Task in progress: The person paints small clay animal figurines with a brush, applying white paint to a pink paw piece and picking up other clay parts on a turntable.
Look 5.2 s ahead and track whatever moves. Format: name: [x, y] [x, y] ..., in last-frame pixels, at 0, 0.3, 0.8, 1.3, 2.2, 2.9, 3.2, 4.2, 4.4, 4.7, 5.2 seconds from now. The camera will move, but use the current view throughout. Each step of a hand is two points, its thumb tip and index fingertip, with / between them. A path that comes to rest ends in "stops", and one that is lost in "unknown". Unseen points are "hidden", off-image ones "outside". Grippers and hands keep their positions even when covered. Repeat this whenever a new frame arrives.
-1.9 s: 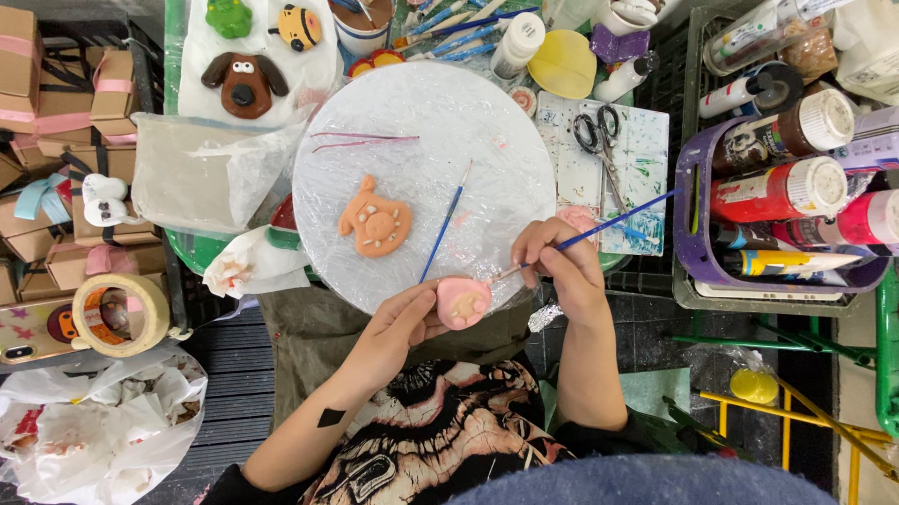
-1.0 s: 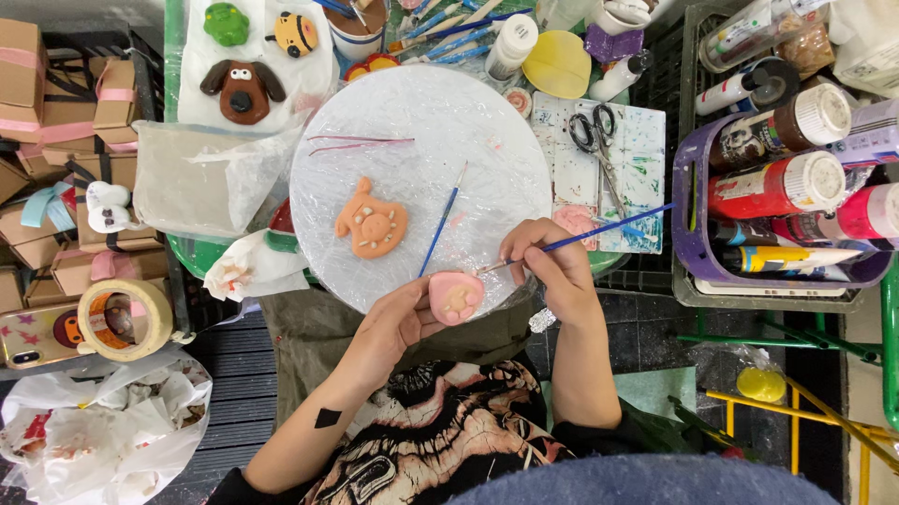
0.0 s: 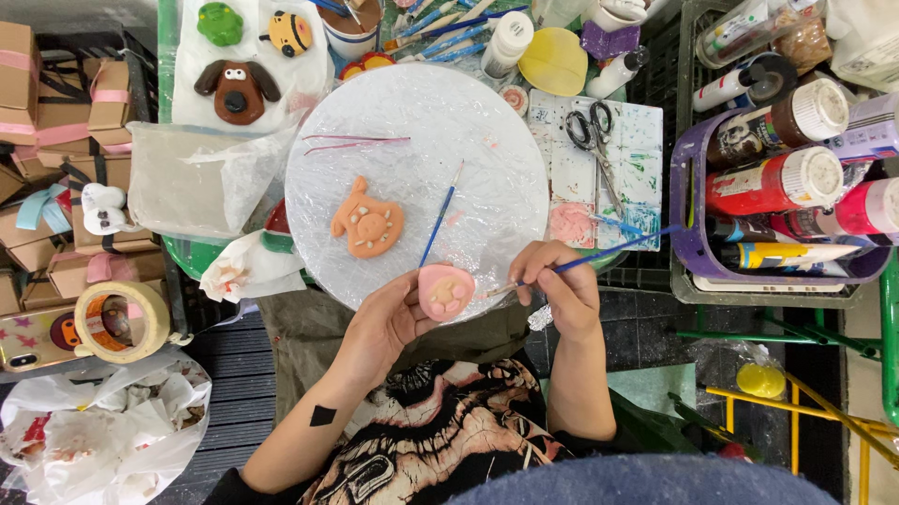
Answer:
long blue paintbrush: [579, 261] [573, 232] [575, 307] [565, 291] [567, 268] [552, 273] [549, 270] [531, 255] [543, 244] [554, 240] [545, 237]
left hand: [402, 278]/[444, 274] [405, 280]/[447, 279] [395, 276]/[435, 267] [395, 272]/[440, 264] [403, 274]/[447, 271] [406, 278]/[449, 273] [406, 276]/[446, 271] [405, 276]/[449, 271] [403, 277]/[447, 270] [393, 272]/[448, 269] [382, 269]/[448, 269]
right hand: [546, 273]/[532, 277] [538, 249]/[526, 256] [533, 303]/[519, 298] [521, 294]/[509, 292] [525, 277]/[514, 278] [501, 276]/[494, 272] [501, 270]/[491, 270] [481, 266]/[472, 269] [491, 254]/[482, 257] [504, 249]/[494, 252] [500, 251]/[488, 256]

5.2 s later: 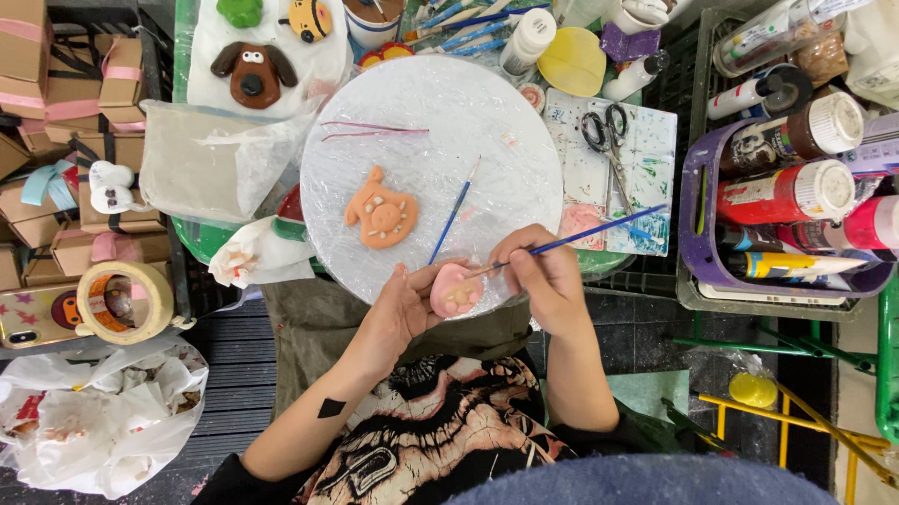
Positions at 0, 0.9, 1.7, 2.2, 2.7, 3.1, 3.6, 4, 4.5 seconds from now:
pink clay paw: [455, 290] [451, 284] [468, 270] [470, 268] [480, 269] [495, 275] [517, 284] [520, 294] [512, 292]
long blue paintbrush: [565, 240] [584, 260] [555, 290] [566, 311] [541, 281] [543, 280] [566, 276] [563, 275] [550, 274]
left hand: [399, 264]/[463, 268] [399, 269]/[451, 256] [401, 282]/[450, 247] [381, 269]/[449, 223] [418, 325]/[443, 232] [436, 332]/[454, 233] [475, 300]/[486, 263] [511, 322]/[487, 276] [517, 317]/[482, 273]
right hand: [519, 252]/[506, 256] [561, 252]/[549, 249] [518, 276]/[536, 245] [534, 293]/[548, 272] [480, 296]/[527, 267] [488, 301]/[532, 269] [519, 317]/[555, 266] [538, 327]/[550, 263] [527, 327]/[536, 261]

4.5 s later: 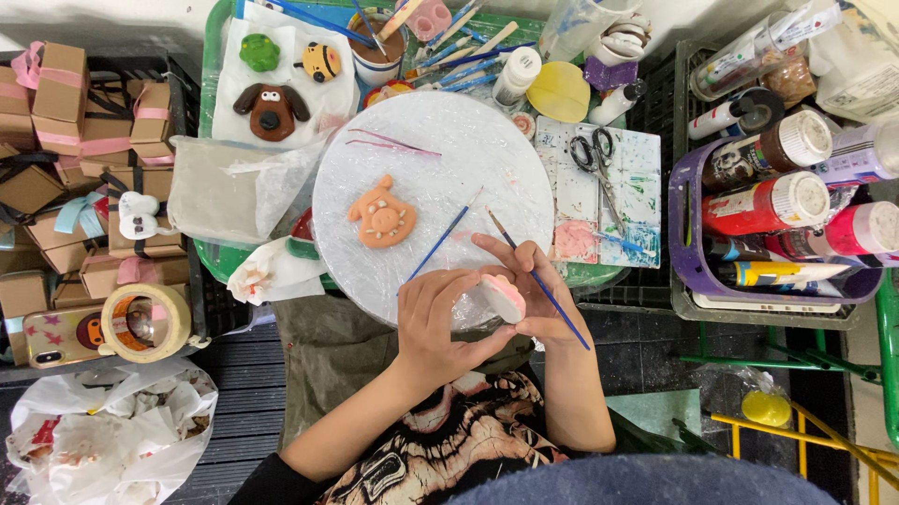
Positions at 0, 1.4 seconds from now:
pink clay paw: [503, 297] [451, 273]
long blue paintbrush: [538, 279] [658, 300]
left hand: [509, 322]/[473, 279] [456, 291]/[433, 250]
right hand: [518, 330]/[526, 268] [642, 274]/[645, 267]

